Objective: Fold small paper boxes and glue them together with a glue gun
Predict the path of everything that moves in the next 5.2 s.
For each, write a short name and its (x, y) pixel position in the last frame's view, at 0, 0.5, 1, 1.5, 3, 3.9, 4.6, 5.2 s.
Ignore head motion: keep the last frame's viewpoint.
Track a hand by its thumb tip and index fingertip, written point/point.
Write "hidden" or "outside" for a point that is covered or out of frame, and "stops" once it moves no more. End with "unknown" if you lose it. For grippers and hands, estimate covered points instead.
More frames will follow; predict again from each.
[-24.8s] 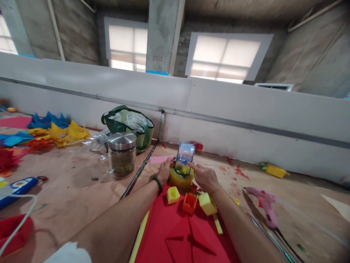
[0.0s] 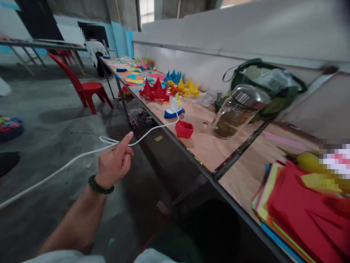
folded red paper: (324, 229) (324, 229) (324, 229) (340, 249) (316, 254) (315, 256) outside outside
white power cable: (118, 145) (204, 140) stops
left hand: (125, 152)/(132, 134) (137, 149)/(127, 123) outside outside/(332, 237) (346, 253)/(332, 231) (343, 252)/(338, 237) outside outside

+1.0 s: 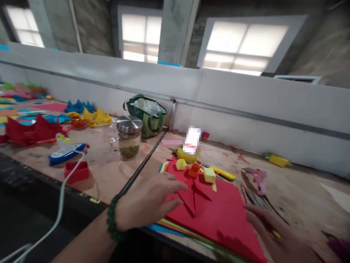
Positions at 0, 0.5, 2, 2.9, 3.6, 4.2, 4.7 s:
folded red paper: (192, 196) (191, 196) (188, 207) (187, 210) (194, 176) (197, 180) (196, 178)
left hand: (177, 199)/(183, 189) (188, 191)/(183, 194) (188, 198)/(184, 189) (188, 199)/(186, 190) (195, 181)/(193, 180) (192, 185)/(204, 171) (197, 183)/(200, 175)
right hand: (238, 212)/(233, 205) (204, 204)/(197, 199) (197, 202)/(194, 184) (194, 200)/(198, 194) (209, 175)/(207, 170) (208, 179)/(207, 162) (206, 185)/(200, 179)

